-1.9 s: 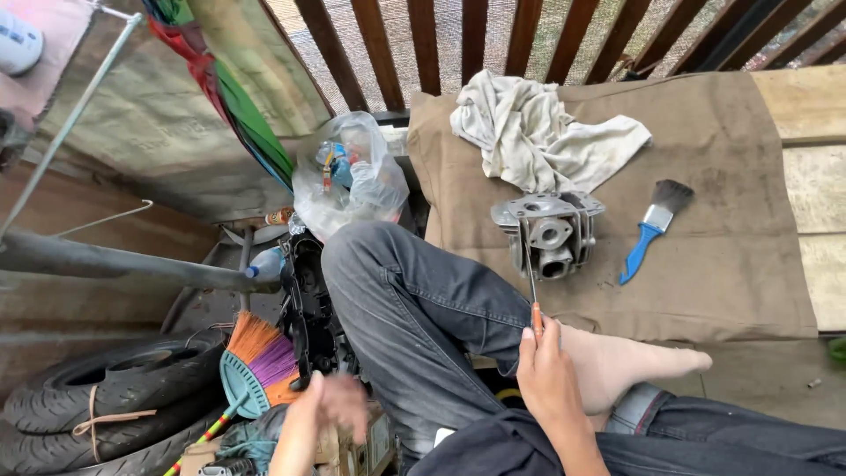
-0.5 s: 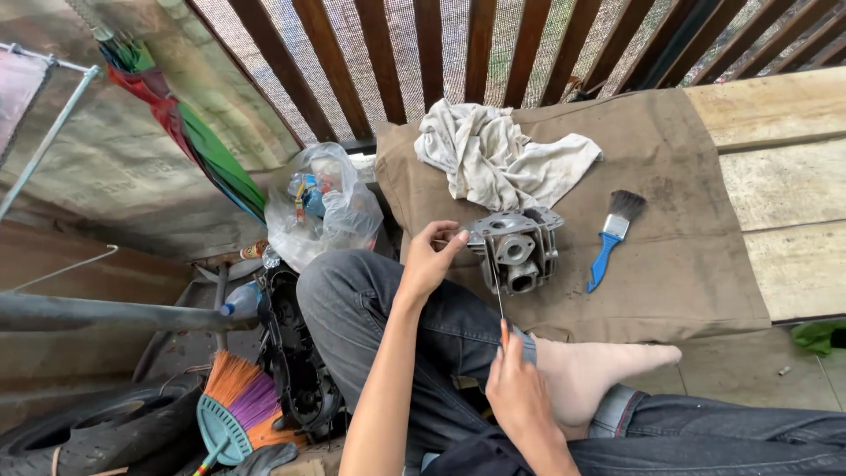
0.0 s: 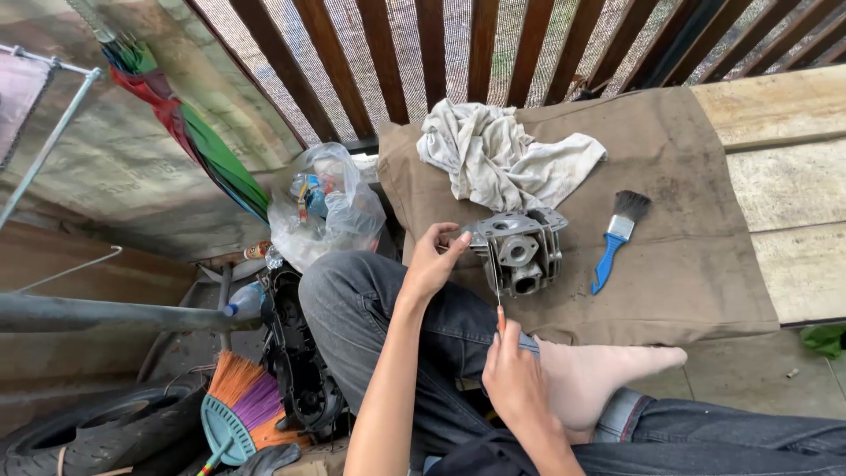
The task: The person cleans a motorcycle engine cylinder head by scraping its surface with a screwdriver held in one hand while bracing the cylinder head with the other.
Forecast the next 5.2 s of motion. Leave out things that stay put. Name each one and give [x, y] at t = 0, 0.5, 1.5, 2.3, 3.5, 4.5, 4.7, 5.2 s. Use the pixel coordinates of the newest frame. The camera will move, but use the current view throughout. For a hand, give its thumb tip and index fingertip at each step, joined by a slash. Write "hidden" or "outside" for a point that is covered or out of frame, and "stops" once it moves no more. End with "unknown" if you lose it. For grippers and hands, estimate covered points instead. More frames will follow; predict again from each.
orange-handled screwdriver: [500, 307] [503, 326] [503, 312] [501, 320] [502, 306] [508, 318] [501, 299] [505, 321]
left hand: [467, 235]/[457, 223] [465, 233]/[455, 224] [471, 233]/[458, 258] [464, 236]/[456, 269] [465, 235]/[463, 271] stops

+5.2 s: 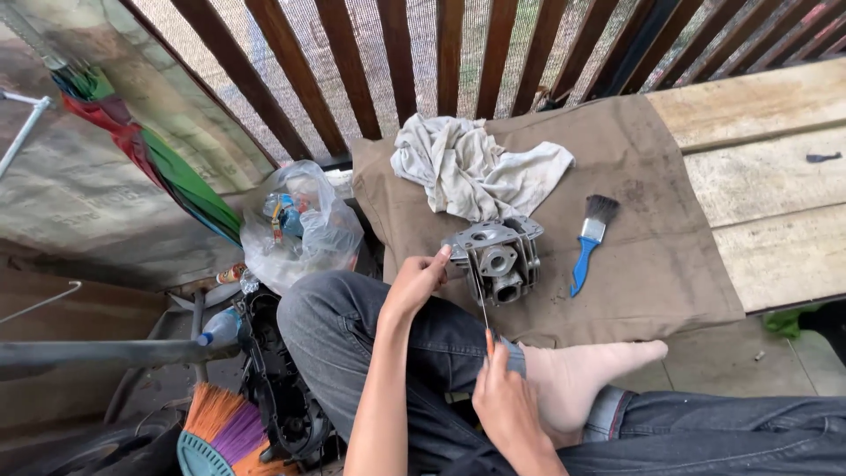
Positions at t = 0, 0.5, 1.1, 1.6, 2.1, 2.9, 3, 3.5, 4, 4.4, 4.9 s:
orange-handled screwdriver: [488, 328] [483, 314] [489, 328] [484, 311] [487, 336] [489, 333] [485, 314] [484, 321] [495, 339] [492, 338] [483, 320]
right hand: [481, 361]/[495, 340] [478, 352]/[491, 338] [488, 362]/[493, 336] [484, 349]/[492, 334] [486, 367]/[495, 349] [486, 364]/[497, 343] [483, 354]/[495, 339] [484, 359]/[495, 340] [491, 376]/[502, 357] [489, 372]/[499, 350] [481, 358]/[494, 339]

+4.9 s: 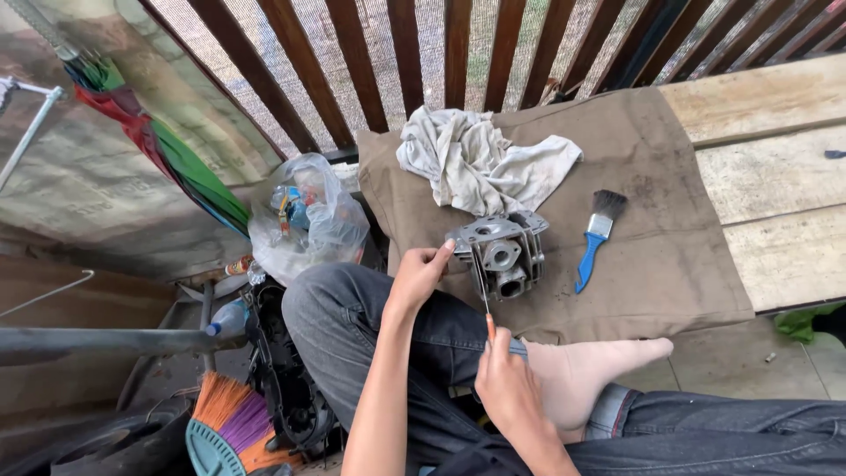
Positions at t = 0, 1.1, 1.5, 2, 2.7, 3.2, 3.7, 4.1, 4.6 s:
orange-handled screwdriver: [488, 315] [493, 326] [505, 350] [561, 319] [546, 308] [551, 297] [559, 282] [551, 263] [547, 265]
left hand: [452, 240]/[444, 271] [453, 242]/[442, 273] [453, 240]/[442, 270] [471, 248]/[445, 251] [487, 269]/[433, 232] stops
right hand: [486, 353]/[499, 335] [489, 360]/[502, 347] [508, 387]/[517, 368] [565, 352]/[568, 318] [543, 334]/[550, 312] [555, 320]/[550, 300] [573, 312]/[571, 284] [581, 293]/[573, 276] [574, 291]/[572, 280]

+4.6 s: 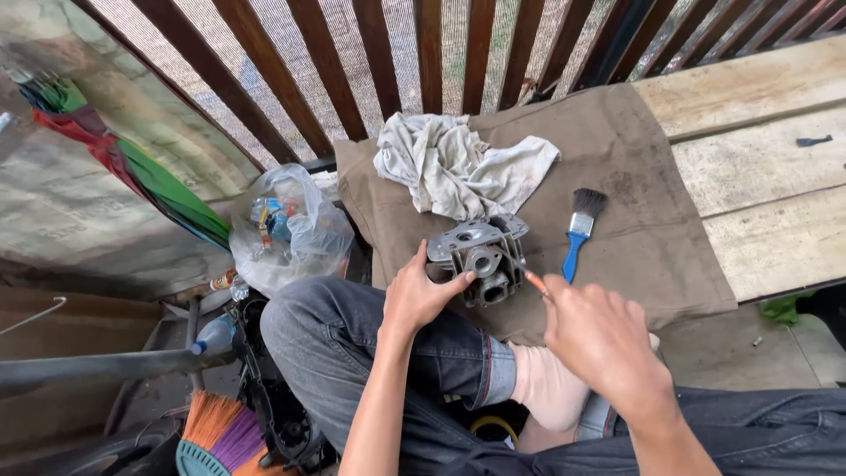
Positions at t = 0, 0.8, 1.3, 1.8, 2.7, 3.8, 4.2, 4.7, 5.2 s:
orange-handled screwdriver: [529, 275] [521, 309] [527, 325] [535, 318] [535, 324] [546, 307] [538, 309] [539, 322] [538, 326]
right hand: [556, 300]/[554, 289] [521, 343]/[534, 336] [524, 349]/[535, 340] [552, 342]/[551, 325] [553, 352]/[554, 336] [555, 343]/[554, 328] [555, 339]/[555, 325] [554, 351]/[554, 332] [549, 355]/[550, 334]

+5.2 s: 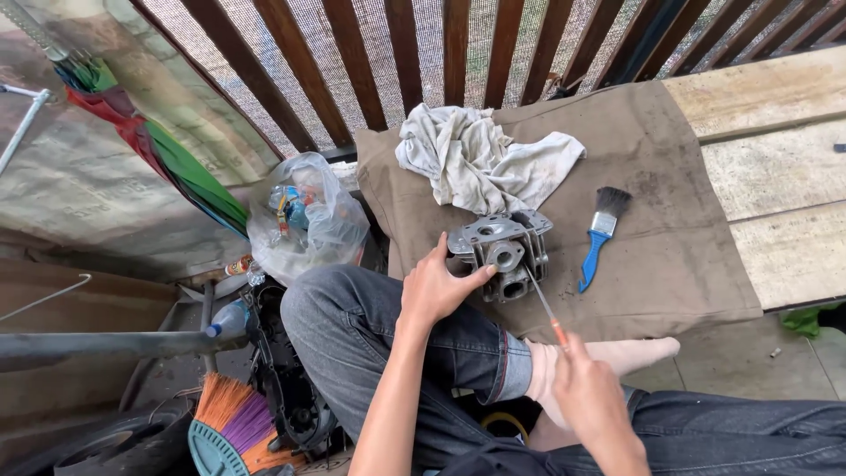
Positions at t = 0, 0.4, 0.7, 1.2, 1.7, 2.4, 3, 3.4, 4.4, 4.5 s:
orange-handled screwdriver: [554, 321] [561, 315] [544, 312] [571, 299] [553, 302] [547, 298] [557, 293] [559, 303] [557, 284] [549, 278]
right hand: [565, 351]/[566, 329] [559, 349]/[560, 331] [553, 346]/[557, 327] [578, 344]/[576, 296] [551, 348]/[557, 300] [546, 341]/[554, 294] [561, 335]/[565, 291] [562, 340]/[565, 297] [557, 326]/[561, 283] [551, 319]/[556, 275]

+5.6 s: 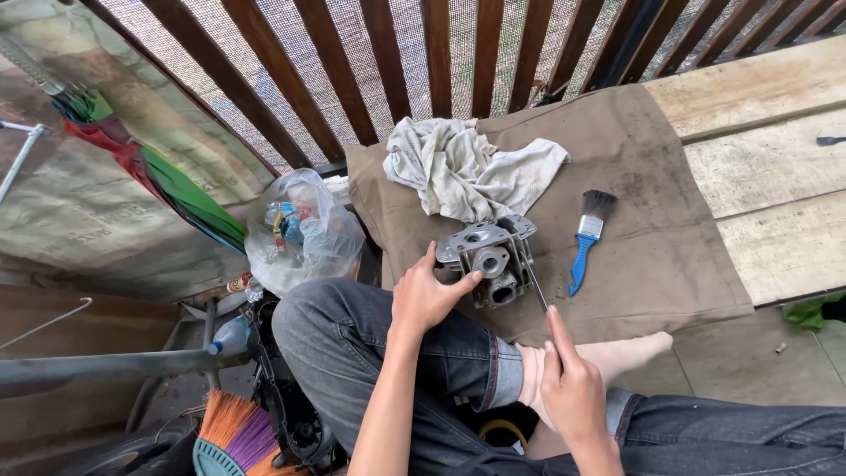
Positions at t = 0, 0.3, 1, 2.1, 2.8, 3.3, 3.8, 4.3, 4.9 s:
orange-handled screwdriver: [547, 311] [537, 280] [543, 292] [548, 312] [549, 331] [550, 335] [556, 334] [551, 348] [545, 337]
right hand: [547, 344]/[553, 304] [536, 314]/[541, 276] [542, 324]/[549, 286] [553, 355]/[554, 307] [549, 366]/[552, 325] [555, 377]/[556, 334] [566, 375]/[564, 330] [558, 383]/[558, 346] [560, 374]/[557, 334]

